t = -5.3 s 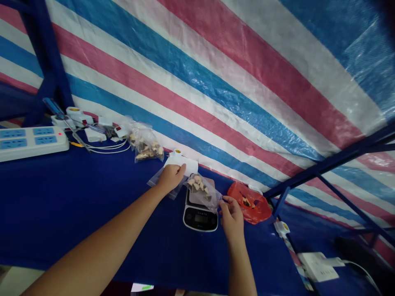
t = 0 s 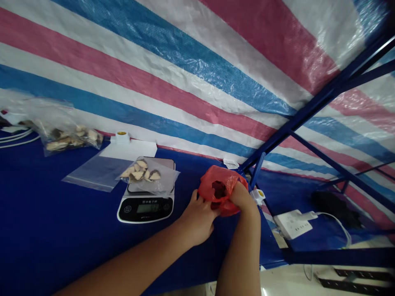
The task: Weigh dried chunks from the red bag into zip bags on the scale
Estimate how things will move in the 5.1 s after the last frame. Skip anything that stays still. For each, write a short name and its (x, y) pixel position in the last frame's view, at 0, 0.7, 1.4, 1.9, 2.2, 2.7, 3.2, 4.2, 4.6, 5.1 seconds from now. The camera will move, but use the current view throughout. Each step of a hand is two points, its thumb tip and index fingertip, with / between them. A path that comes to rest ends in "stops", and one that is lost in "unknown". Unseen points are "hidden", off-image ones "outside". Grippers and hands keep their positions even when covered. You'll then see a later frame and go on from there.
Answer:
clear zip bag of dried chunks: (148, 175) (148, 175) (148, 175) (148, 175) (148, 175) (148, 175) (148, 175) (156, 177) (165, 180) (163, 186)
red plastic bag: (222, 190) (223, 188) (226, 196) (230, 201) (230, 200) (231, 200) (230, 200) (227, 199) stops
pale triangular dried chunk: hidden hidden hidden hidden (236, 202) hidden hidden hidden (177, 185) (165, 191)
left hand: (213, 224)/(222, 213) (213, 212)/(220, 209) (220, 228)/(222, 218) (223, 237)/(226, 227) (217, 218)/(220, 213) (216, 218)/(219, 210) (215, 219)/(218, 205) (142, 166)/(148, 162) (141, 175)/(150, 173) (133, 184)/(152, 173)
right hand: (224, 187)/(217, 178) (236, 181)/(229, 179) unknown

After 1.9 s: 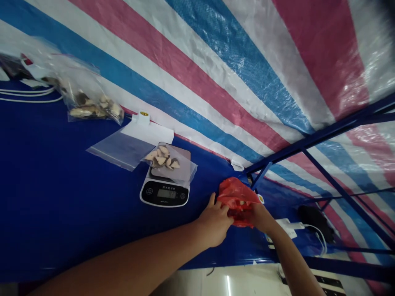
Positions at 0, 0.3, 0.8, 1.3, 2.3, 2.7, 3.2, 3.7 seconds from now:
clear zip bag of dried chunks: (170, 162) (170, 162) (170, 162) (170, 162) (176, 165) (180, 169) (177, 174) (180, 174)
pale triangular dried chunk: hidden (240, 202) hidden hidden hidden (196, 177) (185, 181) (188, 179)
left hand: (228, 231)/(231, 222) (226, 214)/(227, 209) (225, 214)/(227, 207) (223, 214)/(226, 202) (174, 153)/(179, 150) (166, 161)/(174, 161) (159, 168)/(179, 162) (169, 169)/(179, 163)
right hand: (240, 212)/(234, 197) (244, 205)/(240, 193) (239, 206)/(236, 204) (243, 199)/(242, 196) (202, 192)/(197, 193) (178, 175)/(178, 168) (172, 175)/(170, 170) (173, 174)/(172, 172)

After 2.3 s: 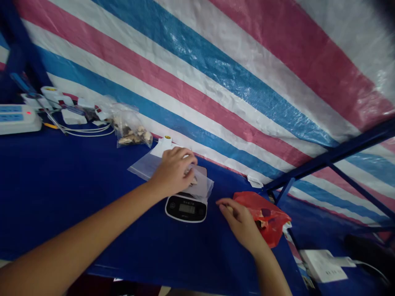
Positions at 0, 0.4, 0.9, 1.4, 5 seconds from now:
clear zip bag of dried chunks: (195, 181) (198, 185) (196, 190) (198, 189) (191, 182)
red plastic bag: (264, 217) (264, 217) (264, 217) (264, 217) (259, 208)
pale triangular dried chunk: hidden (215, 195) (205, 199) (208, 198) hidden
left hand: (194, 171)/(197, 168) (186, 177)/(193, 177) (181, 184)/(198, 178) (189, 185)/(198, 179) (174, 163)/(175, 163)
right hand: (219, 208)/(215, 209) (196, 191)/(196, 184) (192, 191)/(189, 186) (193, 190)/(191, 188) (256, 195)/(252, 195)

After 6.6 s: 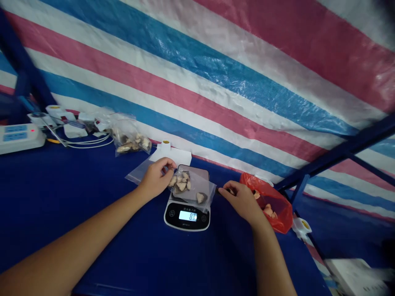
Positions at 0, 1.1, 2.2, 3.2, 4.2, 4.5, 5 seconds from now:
thin dark dried slice: hidden (203, 193) (202, 194) (222, 196) (214, 195) (207, 191) hidden
left hand: (172, 170)/(175, 168) (161, 156)/(161, 156) (161, 157)/(162, 157) (176, 171)/(175, 168) (199, 212)/(200, 195) (196, 197)/(197, 195) (202, 198)/(204, 199)
right hand: (219, 189)/(223, 195) (221, 179)/(220, 182) (204, 189)/(204, 184) (229, 191)/(231, 196) (219, 186)/(219, 188) (212, 184)/(212, 185) (207, 185)/(209, 183)

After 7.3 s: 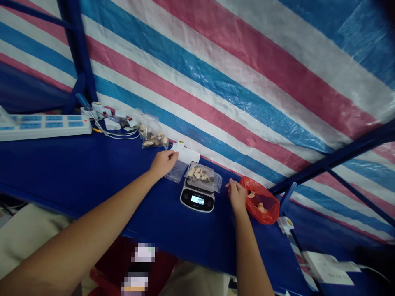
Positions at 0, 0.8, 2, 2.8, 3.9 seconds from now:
small pale dried chunk: hidden hidden hidden (261, 191) (211, 177)
left hand: (178, 154)/(175, 161) (195, 171)/(198, 167) (249, 207)/(253, 209) (236, 178)/(240, 180) (174, 157)/(177, 157)

